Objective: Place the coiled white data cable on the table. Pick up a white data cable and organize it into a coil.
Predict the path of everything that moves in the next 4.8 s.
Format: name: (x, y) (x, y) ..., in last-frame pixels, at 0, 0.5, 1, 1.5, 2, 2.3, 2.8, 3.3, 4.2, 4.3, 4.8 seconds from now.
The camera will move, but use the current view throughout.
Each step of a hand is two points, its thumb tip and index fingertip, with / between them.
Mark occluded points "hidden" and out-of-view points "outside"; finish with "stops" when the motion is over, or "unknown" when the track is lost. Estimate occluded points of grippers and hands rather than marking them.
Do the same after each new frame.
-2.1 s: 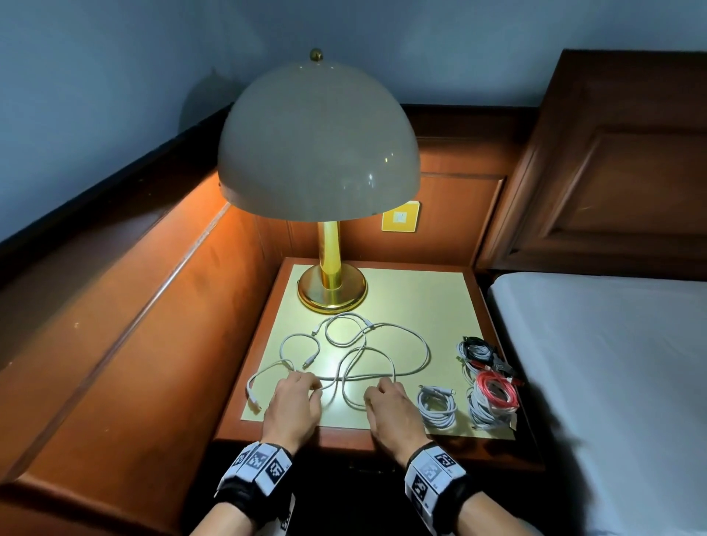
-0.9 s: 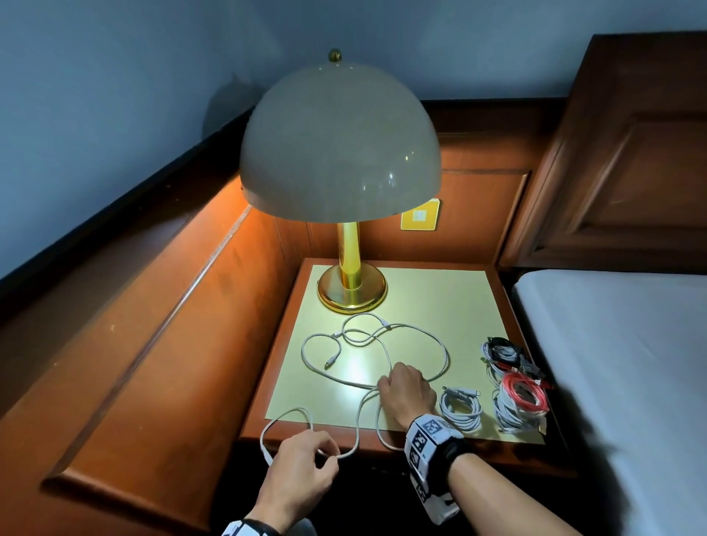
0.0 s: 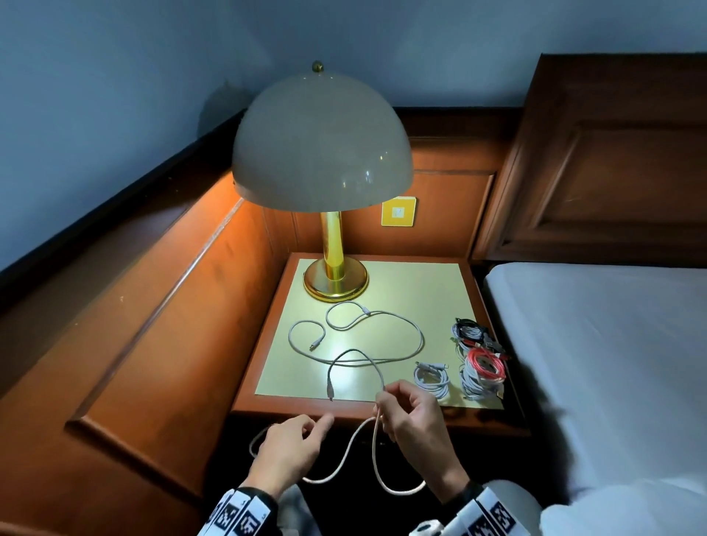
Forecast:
white data cable: (373, 425) (376, 451) (370, 475) (365, 423) (376, 495) (399, 438) (392, 439) (405, 476) (406, 439) (404, 437) (404, 456)
left hand: (330, 414)/(319, 443) (347, 391)/(359, 404) (384, 431)/(387, 444) (350, 438)/(354, 448) (378, 443)/(392, 452) (393, 460)/(395, 481) (387, 446)/(383, 462) (393, 436)/(392, 442) (399, 455)/(409, 466) (395, 454)/(402, 464) (392, 430)/(390, 433)
right hand: (378, 397)/(378, 414) (373, 463)/(380, 477) (380, 425)/(373, 391) (393, 421)/(391, 439) (385, 444)/(372, 454) (406, 392)/(395, 395) (396, 437)/(394, 455) (399, 461)/(391, 478) (397, 407)/(386, 407) (396, 414)/(386, 412) (401, 432)/(393, 460)

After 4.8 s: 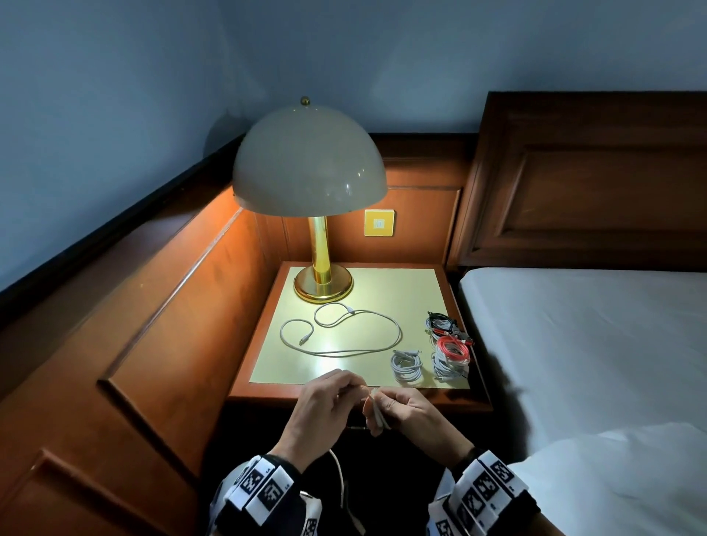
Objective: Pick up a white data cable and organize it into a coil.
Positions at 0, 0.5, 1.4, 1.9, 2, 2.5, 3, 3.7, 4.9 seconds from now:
white data cable: (376, 409) (375, 421) (377, 424) (378, 418) (377, 418) (372, 409) (378, 393) (360, 406) (357, 385)
left hand: (365, 389)/(364, 392) (366, 391)/(368, 395) (368, 396)/(370, 400) (370, 391)/(370, 396) (370, 390)/(369, 393) (368, 401)/(372, 397) (353, 383)/(359, 379) (313, 400)/(323, 393) (331, 384)/(339, 388)
right hand: (373, 391)/(366, 414) (371, 403)/(360, 420) (373, 403)/(361, 419) (368, 407)/(360, 416) (370, 408)/(359, 413) (374, 412)/(363, 416) (379, 418)/(387, 377) (371, 430)/(365, 449) (386, 409)/(387, 421)

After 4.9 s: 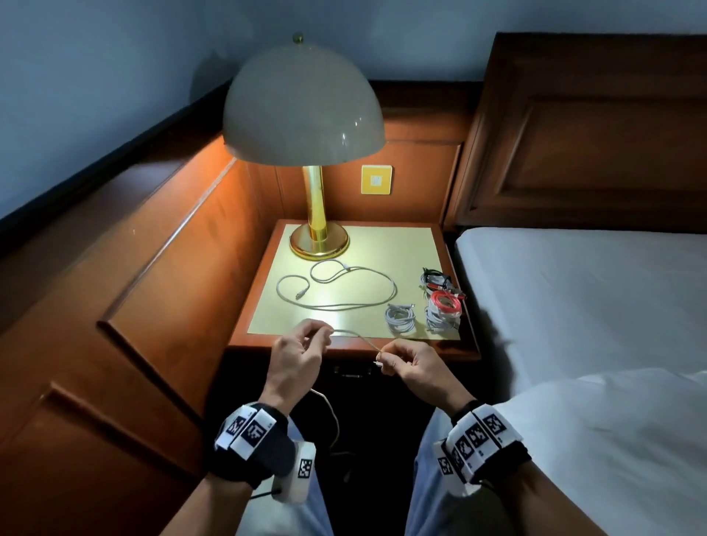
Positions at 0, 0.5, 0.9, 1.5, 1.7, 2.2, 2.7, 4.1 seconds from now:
white data cable: (351, 333) (353, 337) (357, 340) (382, 382) (380, 383) (370, 379) (382, 364) (371, 389)
left hand: (326, 331)/(334, 335) (336, 343)/(341, 344) (346, 347)/(352, 347) (363, 357)/(376, 352) (363, 365)/(378, 355) (360, 385)/(380, 367) (371, 377)/(378, 384) (364, 354)/(367, 364)
right hand: (378, 355)/(379, 366) (393, 351)/(388, 362) (391, 348)/(382, 359) (379, 367)/(369, 375) (373, 365)/(363, 374) (369, 367)/(353, 362) (377, 341)/(369, 337) (366, 379)/(353, 382)

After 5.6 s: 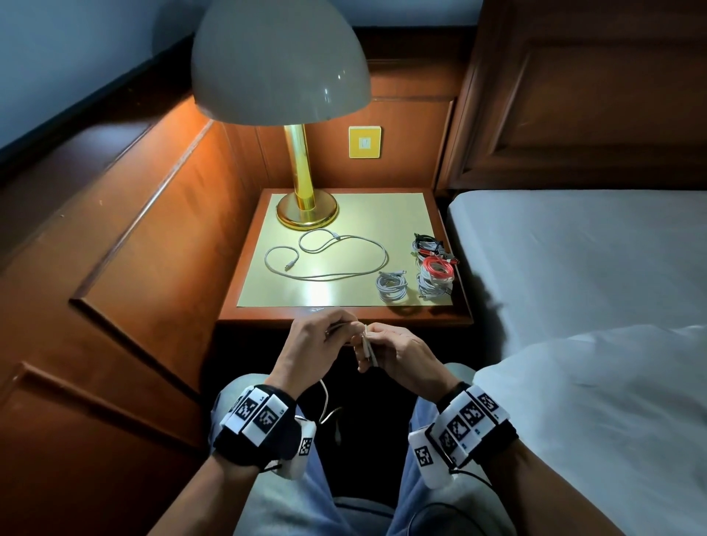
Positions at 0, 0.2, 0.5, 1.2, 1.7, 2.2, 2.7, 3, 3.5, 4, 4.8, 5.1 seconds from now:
white data cable: (367, 347) (366, 352) (360, 357) (363, 354) (383, 310) (376, 334) (369, 347) (373, 320) (379, 315) (373, 349) (378, 332) (372, 331)
left hand: (357, 325)/(354, 329) (357, 326)/(354, 328) (362, 323)/(357, 326) (352, 323)/(356, 335) (375, 353)/(380, 362) (359, 323)/(357, 327) (359, 311)/(356, 323) (367, 323)/(371, 344) (368, 341)/(370, 346) (361, 324)/(354, 327) (364, 321)/(377, 314) (364, 318)/(366, 308)
right hand: (367, 331)/(356, 345) (362, 339)/(350, 348) (355, 354)/(341, 354) (358, 347)/(340, 347) (375, 301)/(366, 293) (375, 329)/(369, 341) (365, 337)/(349, 340) (374, 306)/(355, 303) (376, 315)/(373, 319) (368, 337)/(355, 348) (383, 314)/(369, 320) (380, 316)/(367, 316)

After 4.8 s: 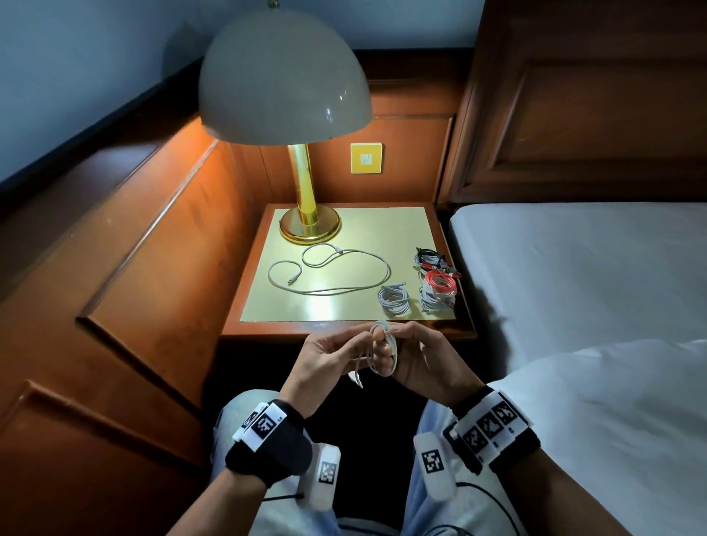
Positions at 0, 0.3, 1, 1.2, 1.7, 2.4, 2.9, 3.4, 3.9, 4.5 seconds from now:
white data cable: (381, 349) (375, 347) (371, 347) (371, 342) (364, 344) (356, 349) (363, 357) (361, 360) (365, 357) (368, 360)
left hand: (367, 337)/(380, 331) (367, 334)/(369, 324) (357, 334)/(363, 333) (356, 331)/(361, 327) (354, 326)/(354, 324) (345, 333)/(350, 328) (353, 338)/(358, 333) (349, 346)/(350, 341) (350, 342)/(352, 333) (355, 347)/(360, 339)
right hand: (386, 331)/(371, 337) (383, 332)/(370, 333) (376, 323)/(371, 329) (389, 320)/(367, 331) (369, 354)/(362, 346) (372, 338)/(371, 327) (369, 344)/(364, 335) (393, 320)/(397, 319) (388, 321)/(397, 322) (365, 353)/(371, 350)

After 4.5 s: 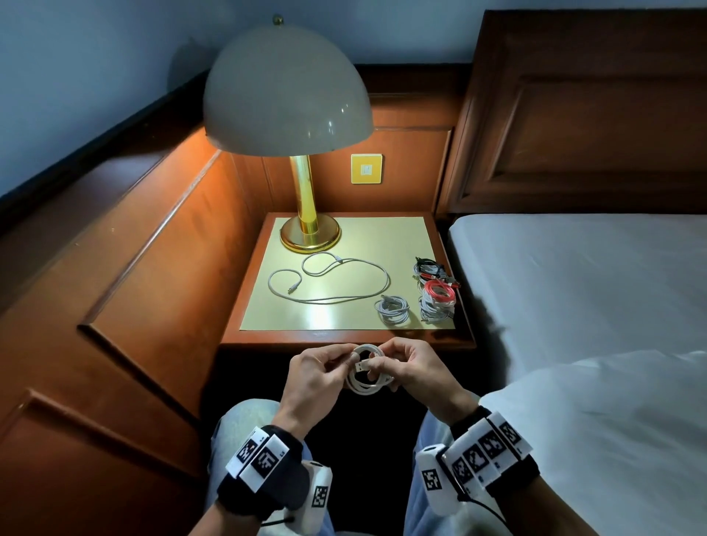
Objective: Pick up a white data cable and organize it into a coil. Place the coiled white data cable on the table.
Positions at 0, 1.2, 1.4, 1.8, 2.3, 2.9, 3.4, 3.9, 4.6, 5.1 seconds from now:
white data cable: (368, 369) (374, 383) (376, 377) (369, 357) (389, 313) (393, 306) stops
left hand: (355, 356)/(360, 348) (368, 371)/(376, 367) (366, 362)/(372, 365) (358, 352)/(365, 344) (388, 329)/(384, 299) (394, 313)/(384, 290) (391, 314)/(380, 292) (374, 324)/(361, 298) (319, 321)/(307, 298) (307, 309)/(304, 297)
right hand: (365, 362)/(371, 360) (361, 362)/(369, 354) (370, 368)/(372, 348) (377, 382)/(382, 341) (401, 324)/(402, 301) (401, 307)/(406, 289) (402, 306)/(410, 286) (395, 313)/(401, 292) (339, 310)/(342, 290) (344, 309)/(342, 297)

